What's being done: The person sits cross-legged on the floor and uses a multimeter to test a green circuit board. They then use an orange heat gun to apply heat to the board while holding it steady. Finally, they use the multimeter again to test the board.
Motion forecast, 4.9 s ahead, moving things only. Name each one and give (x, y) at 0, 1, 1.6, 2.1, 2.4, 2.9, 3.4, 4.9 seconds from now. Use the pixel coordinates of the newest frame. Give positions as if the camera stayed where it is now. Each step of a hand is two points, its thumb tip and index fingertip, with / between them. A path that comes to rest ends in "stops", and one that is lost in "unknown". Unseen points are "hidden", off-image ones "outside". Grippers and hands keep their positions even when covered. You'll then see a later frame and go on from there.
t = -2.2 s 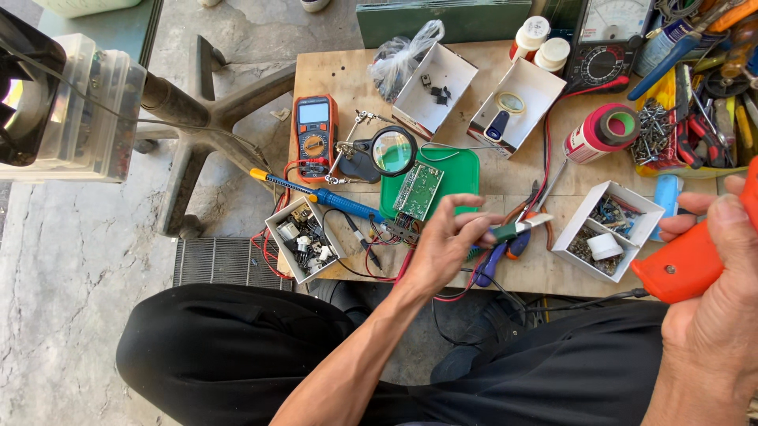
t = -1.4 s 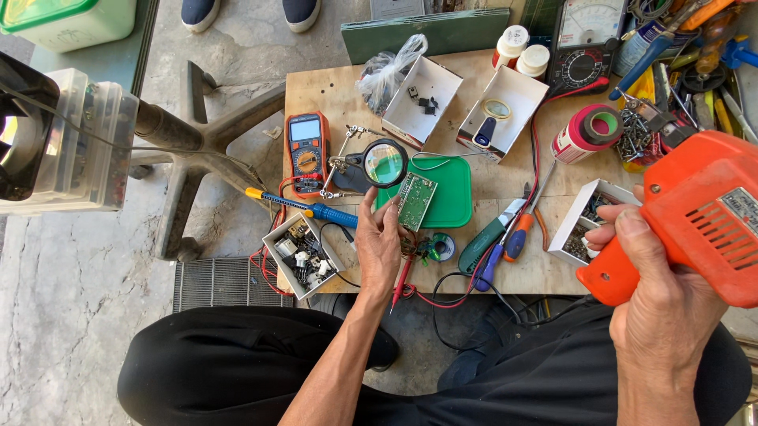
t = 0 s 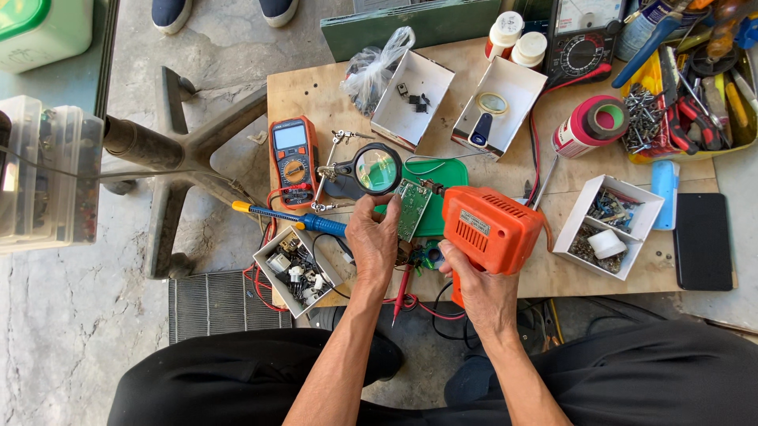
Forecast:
right hand: (445, 247)/(455, 227) (446, 247)/(455, 227) (446, 245)/(452, 228) (444, 241)/(450, 229) (442, 238)/(446, 229) (440, 239)/(445, 232) (441, 241)/(449, 230) (436, 238)/(440, 235)

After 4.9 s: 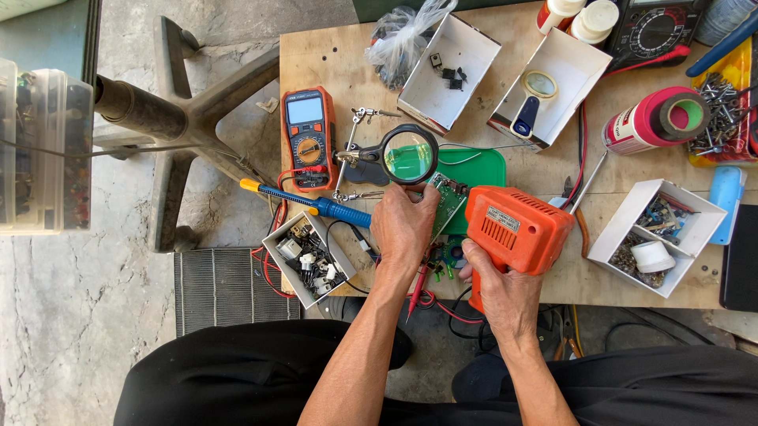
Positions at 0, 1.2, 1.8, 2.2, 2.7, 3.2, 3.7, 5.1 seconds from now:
orange soldering gun: (515, 232) (515, 232) (540, 233) (587, 255) (725, 329) (724, 324) (557, 223) (542, 220)
left hand: (426, 194)/(421, 198) (425, 192)/(422, 197) (426, 189)/(422, 192) (434, 188)/(428, 189) (428, 186)/(425, 189) (428, 187)/(428, 189) (430, 186)/(427, 185) (436, 189)/(437, 195)
right hand: (467, 243)/(473, 239) (467, 244)/(472, 237) (487, 236)/(486, 233) (530, 258)/(529, 266) (652, 325)/(648, 325) (640, 313)/(645, 315) (501, 233)/(501, 244) (493, 236)/(498, 221)

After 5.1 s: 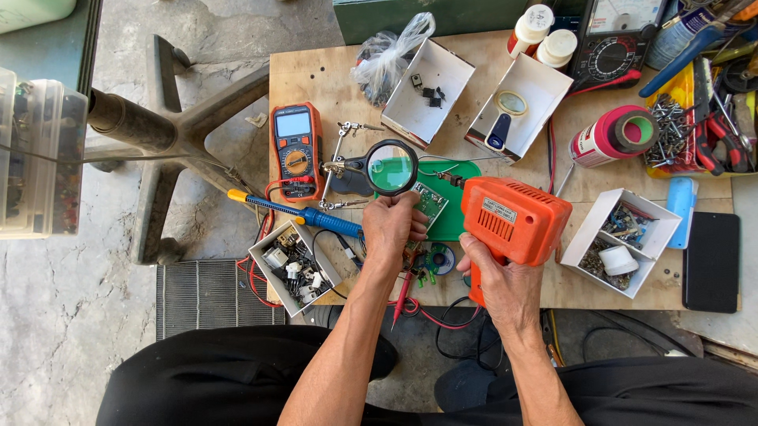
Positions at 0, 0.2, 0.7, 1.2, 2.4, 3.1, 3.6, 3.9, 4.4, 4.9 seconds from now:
orange soldering gun: (512, 222) (505, 224) (515, 230) (503, 229) (492, 225) (492, 224) (492, 224) (492, 224) (491, 225) (511, 225)
right hand: (467, 238)/(472, 224) (462, 241)/(464, 231) (469, 243)/(469, 241) (462, 244)/(464, 238) (456, 243)/(457, 240) (455, 242)/(456, 241) (455, 241)/(456, 238) (454, 241)/(455, 238) (455, 241)/(456, 238) (464, 233)/(463, 237)

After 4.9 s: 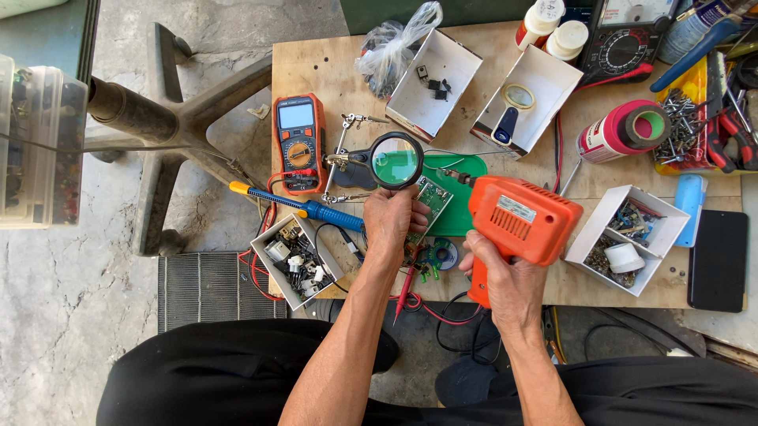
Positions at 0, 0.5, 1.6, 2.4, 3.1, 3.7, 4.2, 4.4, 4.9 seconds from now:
orange soldering gun: (519, 222) (570, 233) (659, 229) (652, 250) stops
green circuit board: (434, 202) (425, 197) (425, 197) (440, 214) (399, 224) (389, 253) stops
red multimeter probe: (404, 292) (404, 292) (404, 292) (404, 292) (404, 292) (404, 292) (403, 279) (393, 281) (436, 319)
black multimeter probe: (353, 247) (353, 247) (353, 247) (353, 247) (353, 247) (353, 247) (353, 247) (369, 266) hidden
left hand: (415, 189)/(417, 194) (442, 214)/(442, 224) (377, 238)/(373, 222) (431, 244)/(421, 197) (381, 241)/(383, 208) (411, 325)/(403, 319) (415, 308)/(410, 303) (406, 313)/(401, 301) (421, 344)/(412, 348)
right hand: (470, 230)/(469, 233) (512, 238)/(514, 233) (635, 219)/(615, 236) (572, 304)/(573, 288) (507, 276)/(512, 256) (428, 314)/(428, 298) (490, 314)/(481, 303) (497, 312)/(489, 300) (515, 321)/(512, 294)

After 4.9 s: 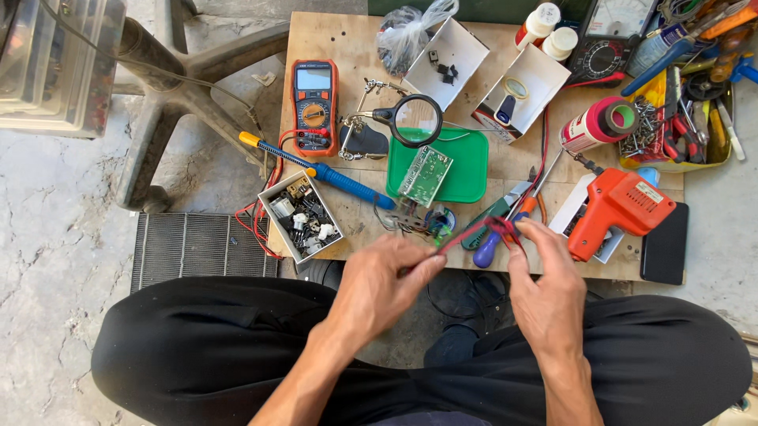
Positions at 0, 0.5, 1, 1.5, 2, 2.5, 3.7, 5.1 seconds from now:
green circuit board: (425, 176) (425, 176) (427, 176) (443, 162) (443, 152) (424, 161) stops
red multimeter probe: hidden hidden (456, 245) (474, 205) (457, 236) (597, 262) (522, 203) (408, 191)
black multimeter probe: hidden hidden hidden hidden hidden (464, 247) (472, 206) (519, 203)
left hand: (442, 261)/(430, 269) (467, 244)/(456, 259) (449, 202)/(404, 166) (435, 190)/(433, 148) (428, 178)/(433, 141) (412, 180)/(405, 192) (452, 237)/(446, 240) (407, 179)/(398, 170)
right hand: (517, 252)/(515, 229) (417, 248)/(412, 237) (465, 255)/(445, 237) (524, 261)/(495, 259) (439, 289)/(444, 304) (575, 234)/(541, 234) (454, 213)/(439, 209) (496, 219)/(520, 193)

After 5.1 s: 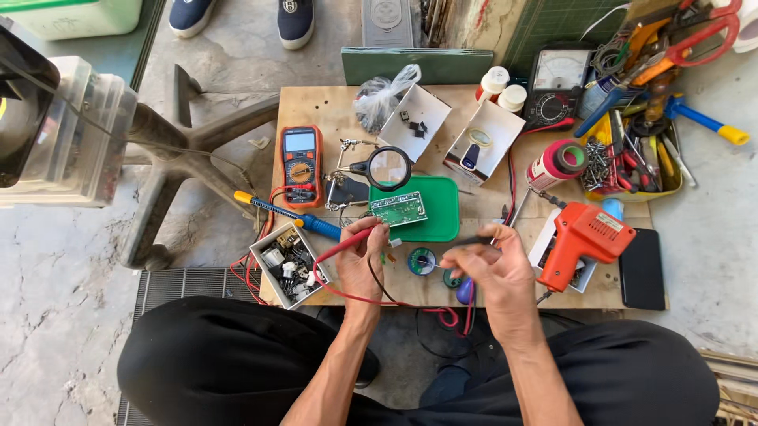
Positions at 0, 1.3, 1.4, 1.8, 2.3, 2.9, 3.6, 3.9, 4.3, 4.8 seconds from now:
red multimeter probe: (349, 241) (379, 212) (376, 213) (372, 218) stops
black multimeter probe: (471, 243) (457, 233) (459, 235) (453, 232) stops
left hand: (381, 226)/(373, 218) (407, 207)/(402, 196) (401, 207)/(399, 197) (393, 207)/(397, 201) (396, 206)/(399, 200) stops
right hand: (460, 258)/(479, 232) (444, 213)/(439, 204) (443, 215)/(440, 205) (436, 217)/(435, 209) (434, 219)/(435, 214) (433, 219)/(434, 214) stops

